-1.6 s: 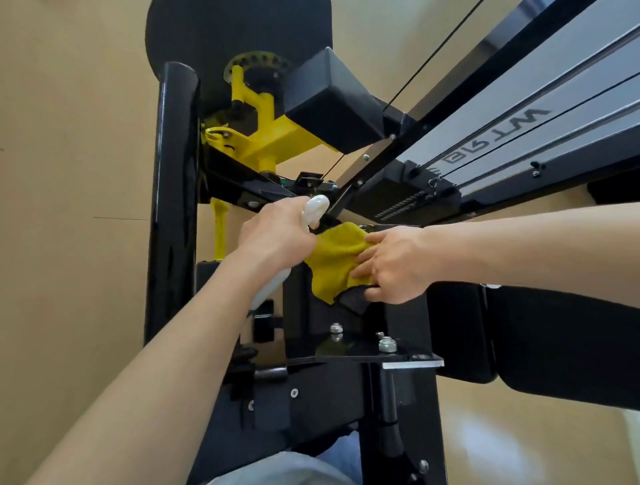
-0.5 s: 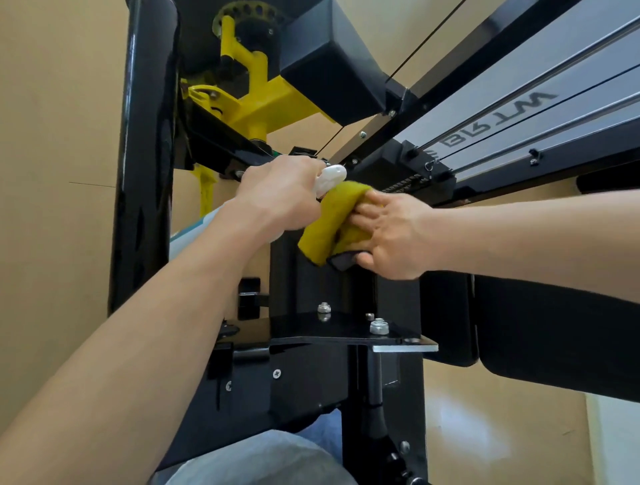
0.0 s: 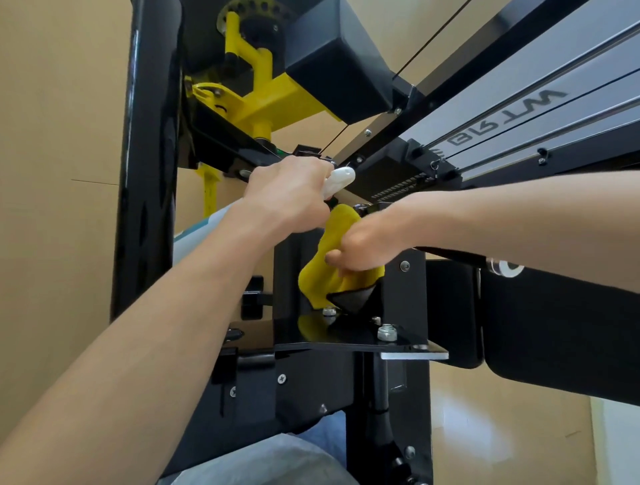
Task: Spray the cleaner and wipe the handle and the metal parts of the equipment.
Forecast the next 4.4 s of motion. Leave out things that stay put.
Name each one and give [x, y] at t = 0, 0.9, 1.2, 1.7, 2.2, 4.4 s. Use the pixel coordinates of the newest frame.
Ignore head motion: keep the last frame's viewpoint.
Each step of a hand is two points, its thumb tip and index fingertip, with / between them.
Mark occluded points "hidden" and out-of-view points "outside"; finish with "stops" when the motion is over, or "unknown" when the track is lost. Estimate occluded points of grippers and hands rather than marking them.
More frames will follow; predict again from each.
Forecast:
white spray bottle: [205, 228] [204, 228] [205, 229] [204, 230] [199, 229] [265, 249]
yellow and gray cloth: [330, 268] [330, 266] [343, 222] [367, 222] [347, 263] [360, 232]
left hand: [315, 198]/[327, 174] [317, 200]/[326, 177] [316, 202]/[326, 181] [319, 202]/[326, 184] [310, 199]/[321, 177] [334, 192]/[354, 178]
right hand: [328, 255]/[346, 252] [366, 300]/[366, 295] [360, 254]/[352, 244] [379, 220]/[367, 207] [348, 273]/[356, 243] [342, 221]/[353, 232]

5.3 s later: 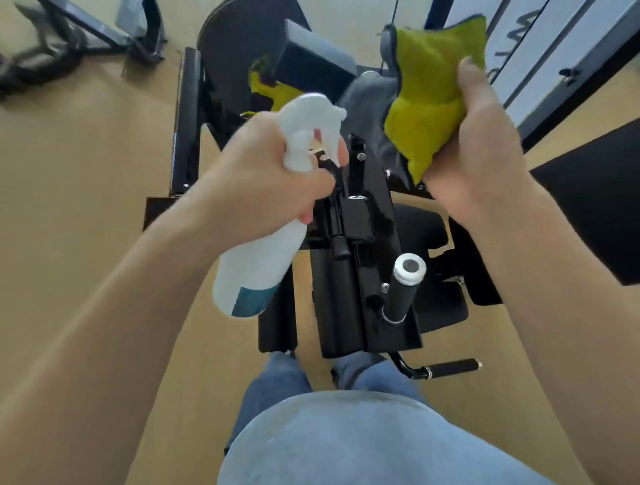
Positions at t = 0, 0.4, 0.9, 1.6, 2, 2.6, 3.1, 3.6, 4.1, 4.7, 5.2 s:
white spray bottle: [268, 248] [245, 362] [256, 362] [249, 371] [250, 378] [247, 382] [260, 373] [244, 380] [254, 376] [289, 383] [366, 441]
yellow and gray cloth: [420, 100] [459, 290] [394, 357] [349, 257] [355, 296] [349, 254] [347, 300] [348, 267] [360, 250] [360, 321] [453, 345]
left hand: [321, 176]/[342, 165] [291, 316]/[301, 312] [297, 314]/[297, 307] [278, 316]/[283, 306] [283, 324]/[290, 312] [278, 330]/[285, 324] [297, 322]/[304, 309] [284, 331]/[293, 323] [297, 326]/[303, 318] [331, 335]/[335, 332] [389, 379]/[398, 368]
right hand: [462, 67]/[411, 80] [487, 295]/[457, 265] [395, 370]/[408, 345] [349, 283]/[350, 268] [363, 325]/[363, 300] [346, 293]/[348, 269] [382, 312]/[369, 281] [356, 282]/[362, 246] [349, 275]/[390, 230] [363, 340]/[350, 317] [475, 354]/[454, 315]

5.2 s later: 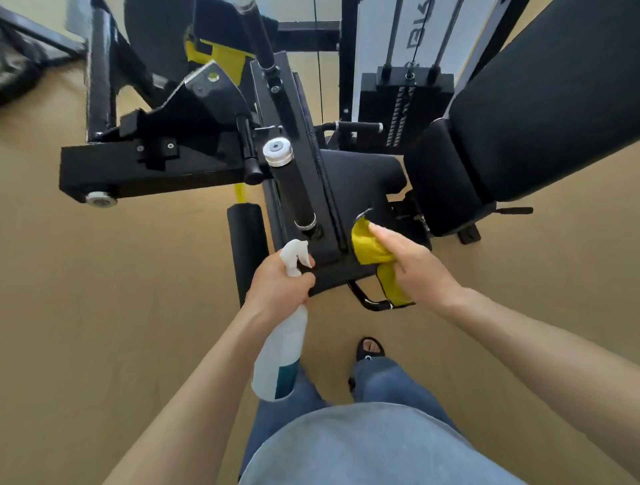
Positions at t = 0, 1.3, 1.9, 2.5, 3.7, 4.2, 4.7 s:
white spray bottle: [284, 336] [294, 358] [273, 346] [267, 346] [385, 230] [366, 176] [358, 153]
yellow and gray cloth: [376, 252] [347, 295] [331, 272] [310, 275] [429, 188] [375, 136] [306, 86]
left hand: [305, 282]/[313, 271] [308, 297]/[306, 283] [287, 294]/[291, 278] [281, 287]/[290, 277] [351, 170]/[347, 185] [344, 115]/[336, 127] [329, 122]/[323, 119]
right hand: [398, 258]/[373, 223] [357, 302]/[351, 289] [348, 226]/[350, 255] [346, 251]/[333, 263] [448, 167]/[422, 179] [390, 112]/[369, 132] [300, 84]/[295, 100]

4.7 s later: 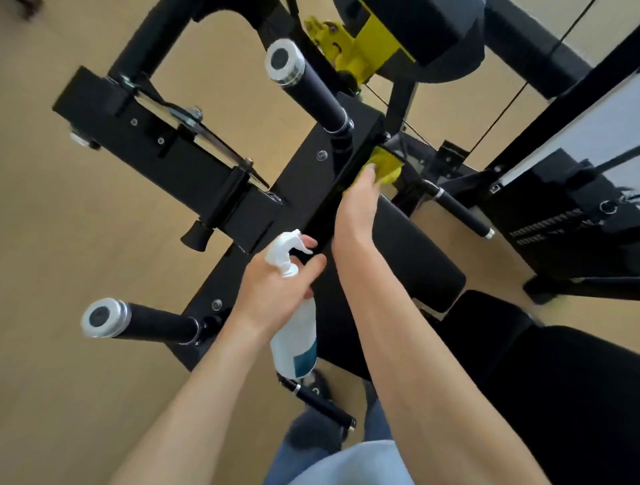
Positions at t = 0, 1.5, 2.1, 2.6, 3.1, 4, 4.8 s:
white spray bottle: [297, 325] [296, 317] [293, 324] [239, 394] [172, 482] outside outside
yellow and gray cloth: [383, 166] [382, 157] [323, 254] [340, 229] [254, 343] [207, 374] outside
left hand: [318, 256]/[315, 247] [310, 249]/[315, 246] [310, 253]/[312, 248] [254, 319]/[248, 316] [205, 399]/[204, 404] [183, 440]/[177, 446] outside
right hand: [368, 165]/[366, 165] [370, 165]/[365, 157] [315, 226]/[296, 237] [357, 196]/[327, 212] [254, 341]/[221, 348] [231, 364]/[216, 363] outside

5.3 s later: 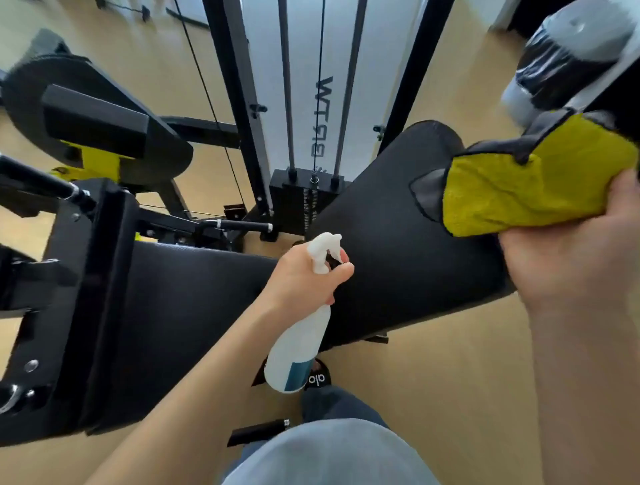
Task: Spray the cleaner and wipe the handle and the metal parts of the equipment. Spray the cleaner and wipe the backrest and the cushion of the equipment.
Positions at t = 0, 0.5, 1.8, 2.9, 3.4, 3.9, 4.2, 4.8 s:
white spray bottle: [263, 409] [334, 364] [380, 310] [395, 324] [388, 323] [384, 329] [385, 329] [382, 335]
yellow and gray cloth: [407, 308] [608, 324] [450, 160] [466, 218] [474, 110] [462, 236] [461, 239] [442, 221]

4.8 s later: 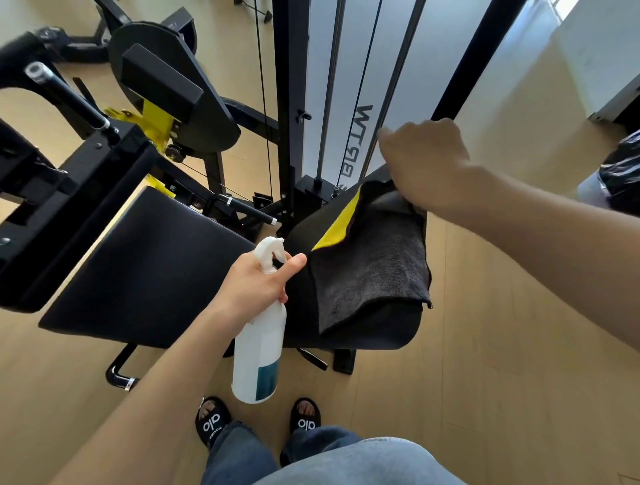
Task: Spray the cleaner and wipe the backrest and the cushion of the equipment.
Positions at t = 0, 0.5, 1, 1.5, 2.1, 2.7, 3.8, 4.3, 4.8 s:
white spray bottle: [260, 333] [260, 329] [246, 322] [276, 313] [276, 320] [287, 277] [289, 306] [219, 399] [221, 388]
yellow and gray cloth: [370, 255] [361, 230] [366, 204] [382, 276] [374, 194] [380, 199] [379, 177] [377, 288] [362, 282]
left hand: [300, 250]/[294, 267] [295, 248]/[287, 279] [283, 246]/[271, 279] [316, 240]/[308, 267] [317, 246]/[305, 274] [339, 212]/[326, 230] [319, 227]/[312, 257] [271, 304]/[250, 351] [269, 299]/[247, 340]
right hand: [409, 160]/[403, 155] [330, 280]/[332, 253] [360, 191]/[373, 182] [364, 322]/[369, 277] [388, 183]/[399, 151] [387, 189]/[400, 154] [385, 177]/[395, 168] [350, 337]/[372, 287] [368, 273]/[389, 231]

